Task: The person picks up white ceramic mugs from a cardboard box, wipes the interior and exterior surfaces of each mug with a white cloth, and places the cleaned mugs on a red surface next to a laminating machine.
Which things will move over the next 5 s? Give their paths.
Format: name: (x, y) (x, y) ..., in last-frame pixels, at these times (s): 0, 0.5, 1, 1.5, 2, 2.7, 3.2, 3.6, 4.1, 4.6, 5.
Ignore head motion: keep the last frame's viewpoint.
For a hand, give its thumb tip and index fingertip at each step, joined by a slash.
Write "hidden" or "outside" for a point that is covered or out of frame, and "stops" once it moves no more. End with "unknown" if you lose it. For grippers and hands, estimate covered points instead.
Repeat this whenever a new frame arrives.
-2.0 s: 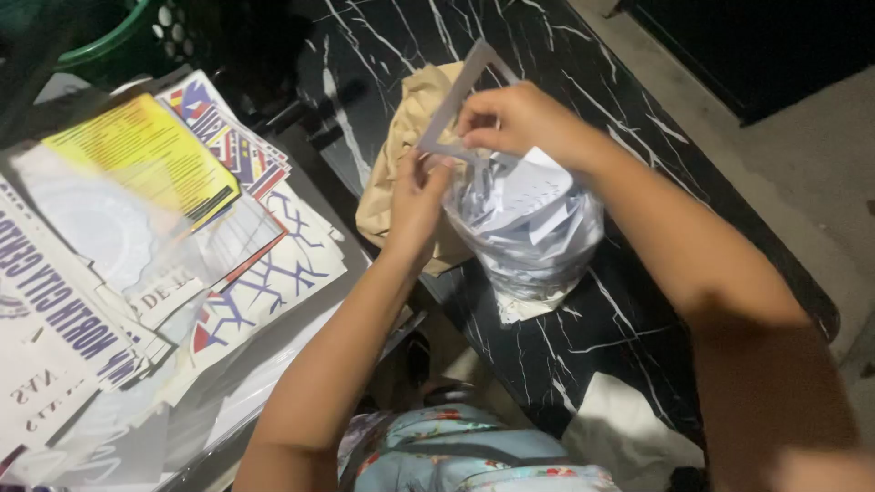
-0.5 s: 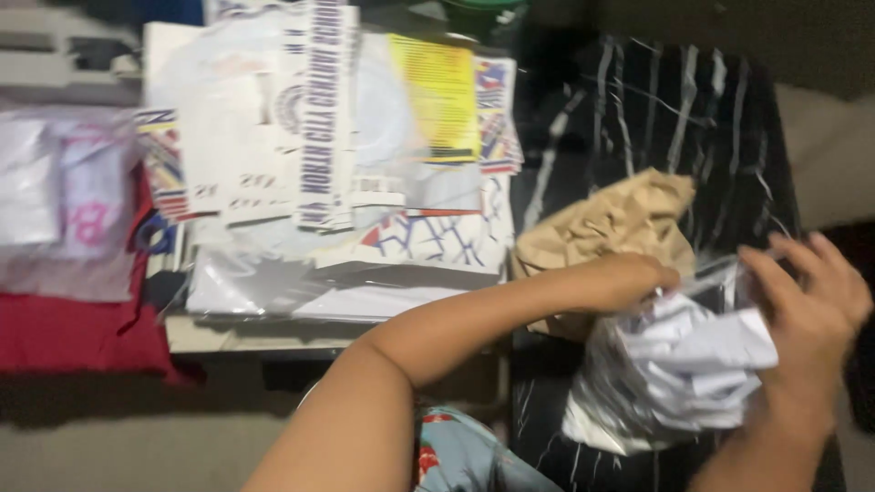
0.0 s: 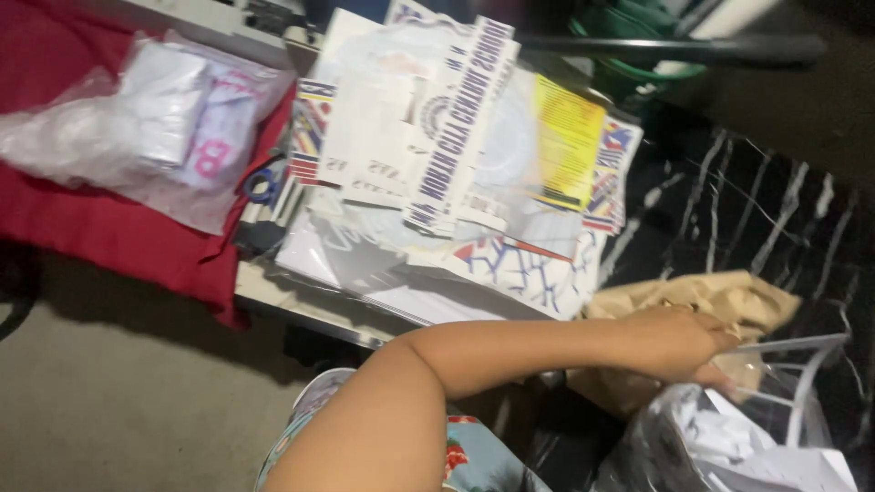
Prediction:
printed sheets in clear plastic sleeve: hidden outside outside outside outside outside outside outside outside outside (26, 9)
left hand: (727, 387)/(731, 346) (521, 324)/(533, 288) (242, 246)/(245, 236) outside outside outside outside outside outside outside outside

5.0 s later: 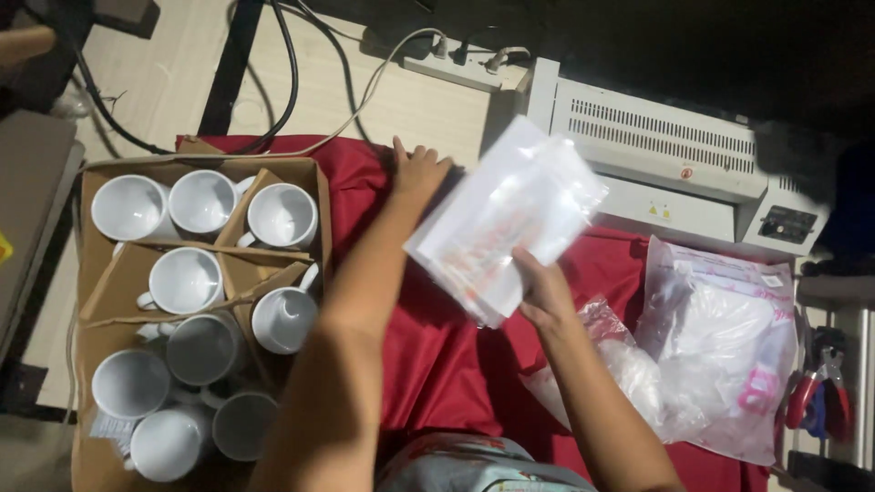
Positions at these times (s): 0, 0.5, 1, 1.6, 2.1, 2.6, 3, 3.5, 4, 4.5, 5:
printed sheets in clear plastic sleeve: (506, 219) (480, 105) (463, 101) (433, 139) stops
cardboard box of white mugs: (202, 321) (202, 321) (202, 321) (202, 321) (228, 326) (234, 370) (226, 351) (277, 356) (426, 418) stops
white ceramic mug: (282, 216) (282, 216) (282, 216) (282, 216) (289, 212) (330, 260) (345, 248) (372, 243) stops
clear pouch of crumpled plastic: (602, 366) (602, 366) (602, 366) (602, 366) (602, 366) (602, 366) (602, 366) (602, 366) (606, 400) (576, 387) (569, 383)
crumpled translucent plastic bag bundle: (676, 387) (676, 387) (676, 387) (676, 387) (676, 387) (676, 387) (676, 387) (676, 387) (676, 387) (675, 418) (658, 427)
left hand: (435, 161)/(445, 145) (380, 127)/(379, 123) (420, 151)/(414, 131) (343, 274)/(337, 263) (155, 373)/(136, 384) (165, 363)/(152, 370) (169, 328)/(157, 323) (347, 356)/(347, 340) (618, 476)/(629, 451) (611, 417)/(630, 409) (602, 444)/(643, 437)
right hand: (515, 246)/(507, 233) (466, 127)/(461, 114) (464, 109)/(448, 106) (391, 259)/(393, 241) (345, 290)/(356, 290) (369, 344)/(378, 343) (351, 330)/(364, 324) (527, 409)/(522, 404) (665, 443)/(659, 445) (685, 435)/(670, 422) (667, 425)/(660, 427)

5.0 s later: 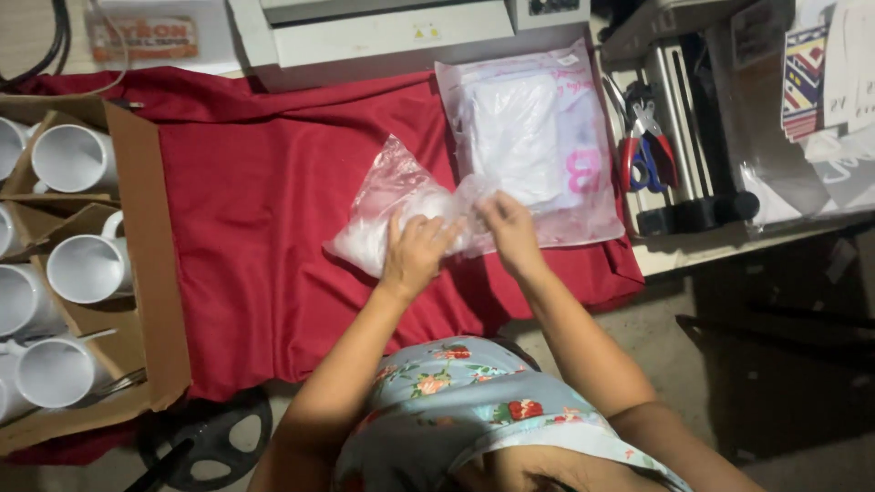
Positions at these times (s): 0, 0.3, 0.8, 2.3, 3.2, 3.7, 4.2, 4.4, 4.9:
white ceramic mug: (72, 159) (72, 159) (72, 159) (72, 159) (72, 159) (72, 159) (72, 159) (72, 159) (32, 196)
white cloth: hidden hidden hidden outside (677, 277) (496, 220) (396, 211) (339, 225) (333, 241)
clear pouch of crumpled plastic: (383, 212) (406, 186) (400, 234) hidden (345, 270) (258, 273) (226, 329) outside outside
crumpled translucent plastic bag bundle: (472, 205) (503, 206) (483, 232) outside (469, 322) (274, 312) (213, 377) (179, 413) outside
left hand: (437, 247)/(459, 220) (433, 235)/(443, 218) (460, 264)/(469, 248) outside (465, 289)/(457, 253) (374, 258)/(362, 220) (320, 257)/(288, 231) (138, 269)/(136, 262) (80, 214)/(89, 210)
right hand: (487, 202)/(485, 207) (579, 176)/(565, 180) (485, 220)/(485, 212) outside (722, 289)/(698, 244) (538, 218)/(519, 201) (404, 198)/(393, 178) (349, 206)/(340, 196) (366, 234)/(347, 215)

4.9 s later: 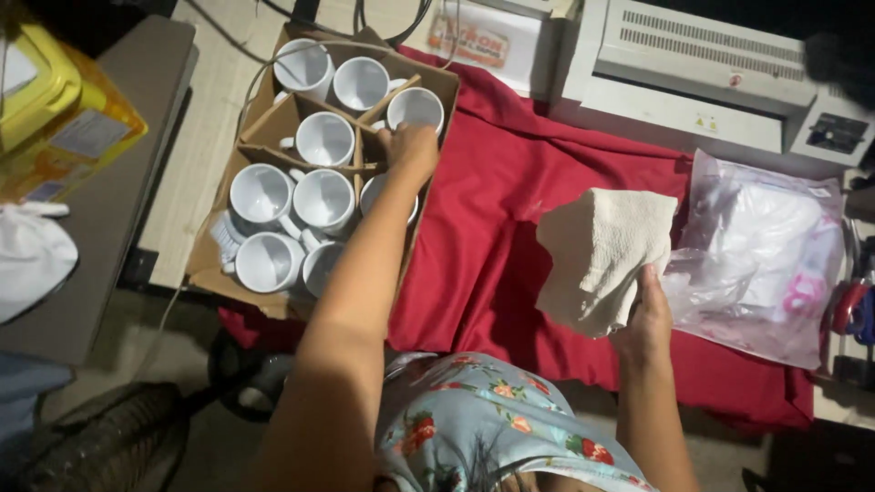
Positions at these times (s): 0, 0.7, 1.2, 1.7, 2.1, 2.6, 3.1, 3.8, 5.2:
white ceramic mug: (414, 115) (531, 250) (507, 209) (481, 243) (494, 232) (500, 209) (462, 177) (490, 182) (536, 173)
white cloth: (606, 257) (604, 156) (558, 184) (554, 256) (499, 300) (488, 286) (577, 259) (531, 246) (514, 258)
left hand: (428, 140)/(430, 140) (490, 241)/(507, 229) (451, 207)/(470, 196) (474, 200)/(478, 182) (481, 188)/(494, 177) (483, 199)/(475, 176) (419, 152)/(462, 147) (512, 220)/(438, 151) (528, 169)/(520, 149)
right hand: (649, 267)/(628, 244) (624, 209)/(603, 195) (562, 163)/(545, 166) (500, 299)/(491, 289) (555, 257)/(495, 231) (514, 259)/(494, 216) (655, 239)/(624, 214) (568, 224)/(539, 212) (523, 228)/(518, 206)

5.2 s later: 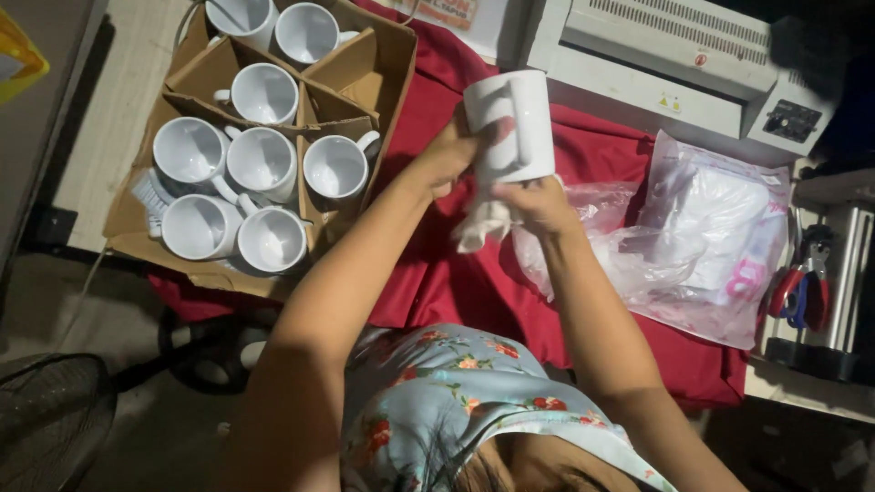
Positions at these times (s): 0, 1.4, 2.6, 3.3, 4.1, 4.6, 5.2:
white ceramic mug: (510, 127) (540, 163) (466, 134) (516, 181) (528, 170) (513, 193) (497, 176)
white cloth: (485, 219) (547, 215) (527, 214) (572, 167) (575, 205) (559, 177) (540, 216)
left hand: (502, 122)/(493, 99) (467, 147)/(487, 156) (463, 128)/(461, 117) (538, 206)/(498, 145) (538, 211)/(499, 125) (515, 233)/(508, 155) (488, 175)/(501, 150)
right hand: (495, 187)/(490, 164) (520, 195)/(513, 182) (572, 218)/(557, 177) (577, 178)/(567, 156) (619, 159)/(589, 150) (548, 160)/(540, 139) (542, 182)/(531, 172)

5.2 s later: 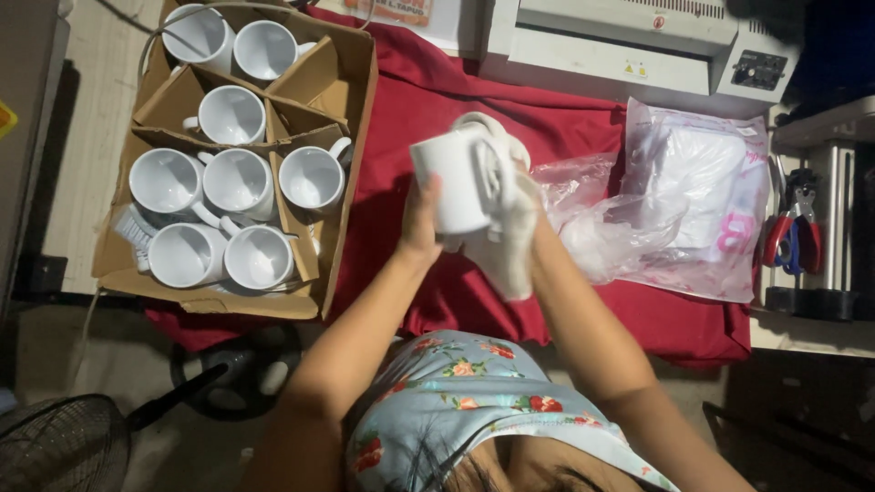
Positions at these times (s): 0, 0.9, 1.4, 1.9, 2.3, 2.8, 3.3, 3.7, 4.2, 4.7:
white ceramic mug: (455, 182) (441, 163) (450, 174) (453, 196) (445, 166) (433, 164) (456, 163) stops
white cloth: (506, 212) (491, 195) (464, 250) (505, 173) (527, 204) (497, 240) (557, 232) stops
crumpled translucent plastic bag bundle: (606, 241) (606, 241) (606, 241) (606, 241) (606, 241) (606, 241) (621, 227) (650, 224) (678, 221) (666, 208)
left hand: (444, 186)/(453, 156) (409, 171)/(457, 163) (424, 187)/(442, 167) (460, 190)/(436, 186) (412, 172)/(416, 176) (393, 179)/(398, 177) (482, 189)/(475, 170) (624, 254)/(631, 213) (601, 254)/(609, 223) (625, 184)/(624, 181)
right hand: (502, 175)/(490, 167) (446, 236)/(457, 218) (511, 183)/(462, 173) (459, 192)/(472, 188) (490, 240)/(495, 221) (471, 279)/(469, 245) (615, 240)/(631, 220) (631, 228)/(632, 224) (768, 239)/(762, 237) (622, 234)/(652, 210)

